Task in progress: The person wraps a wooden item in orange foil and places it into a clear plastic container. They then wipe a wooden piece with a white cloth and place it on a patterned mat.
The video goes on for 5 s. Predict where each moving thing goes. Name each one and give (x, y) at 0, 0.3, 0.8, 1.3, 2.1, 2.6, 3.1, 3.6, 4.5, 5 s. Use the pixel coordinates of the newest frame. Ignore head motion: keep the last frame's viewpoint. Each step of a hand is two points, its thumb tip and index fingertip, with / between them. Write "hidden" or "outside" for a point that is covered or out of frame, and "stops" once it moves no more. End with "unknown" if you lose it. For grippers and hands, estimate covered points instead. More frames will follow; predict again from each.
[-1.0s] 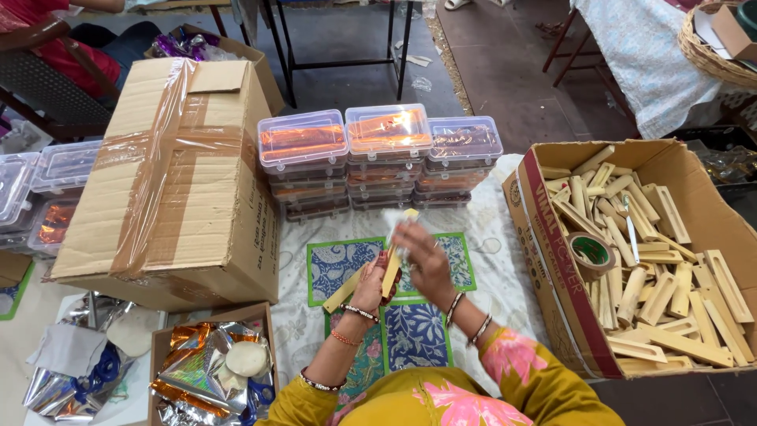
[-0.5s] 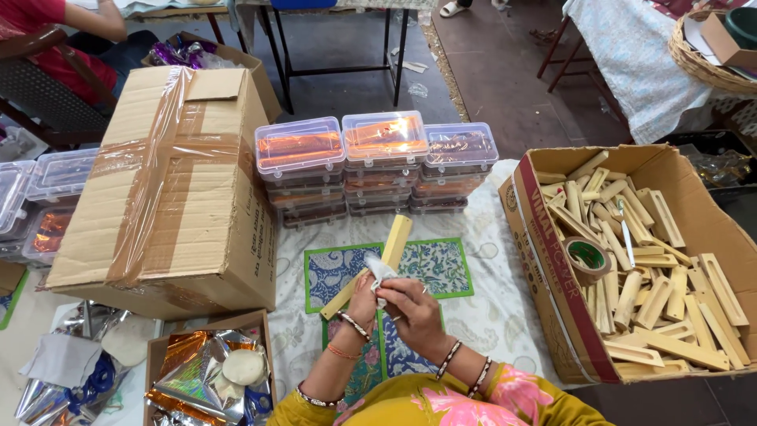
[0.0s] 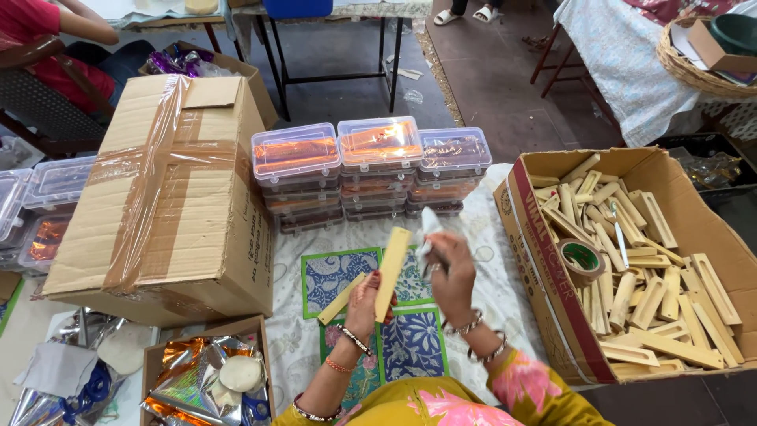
pale wooden piece with a small hole: (392, 273) (390, 272) (386, 264) (366, 278) (389, 265) (390, 280) (386, 291) (375, 278) (403, 273) (398, 270)
pale grooved wooden piece: (342, 299) (342, 299) hidden hidden (376, 258) (379, 260) (381, 270) (368, 257) (375, 266) (384, 264)
small white cloth: (429, 230) (386, 277) (380, 278) (437, 273) (386, 285) (388, 258) (434, 246) (429, 297) hidden hidden
left hand: (374, 271)/(392, 277) (372, 276)/(388, 292) (373, 272)/(387, 280) (365, 286)/(359, 286) (381, 273)/(388, 274) (395, 292)/(393, 282) (395, 309)/(390, 289) (373, 272)/(379, 273) (374, 272)/(384, 259) (390, 279)/(391, 263)
right hand: (432, 259)/(425, 241) (398, 300)/(386, 286) (396, 293)/(386, 285) (437, 273)/(435, 265) (397, 288)/(393, 278) (398, 264)/(394, 255) (430, 247)/(428, 241) (427, 296)/(428, 290) (413, 280)/(403, 262) (408, 277)/(405, 260)

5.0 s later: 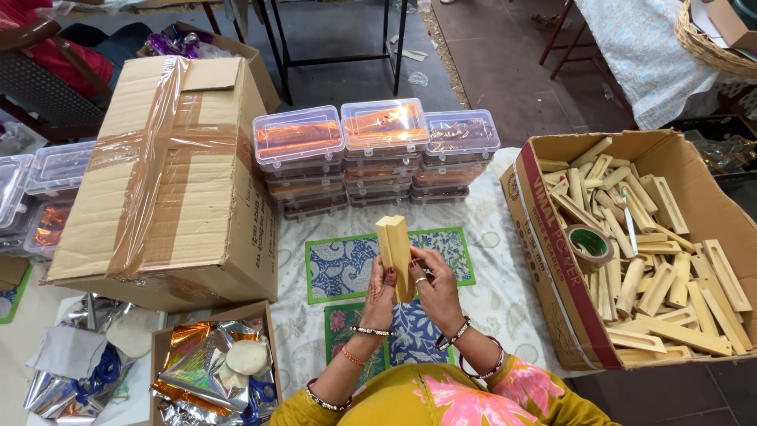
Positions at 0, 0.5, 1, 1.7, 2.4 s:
pale wooden piece with a small hole: (401, 258) (417, 259) (404, 298) (407, 276) (388, 317)
pale grooved wooden piece: (387, 252) (402, 261) (392, 298) (400, 268) (387, 311)
left hand: (393, 268)/(394, 251) (405, 280)/(395, 253) (389, 313)/(387, 289) (390, 298)/(381, 270) (379, 326)/(377, 309)
right hand: (411, 265)/(408, 248) (418, 270)/(414, 256) (394, 308)/(398, 289) (399, 287)/(399, 281) (404, 320)/(400, 299)

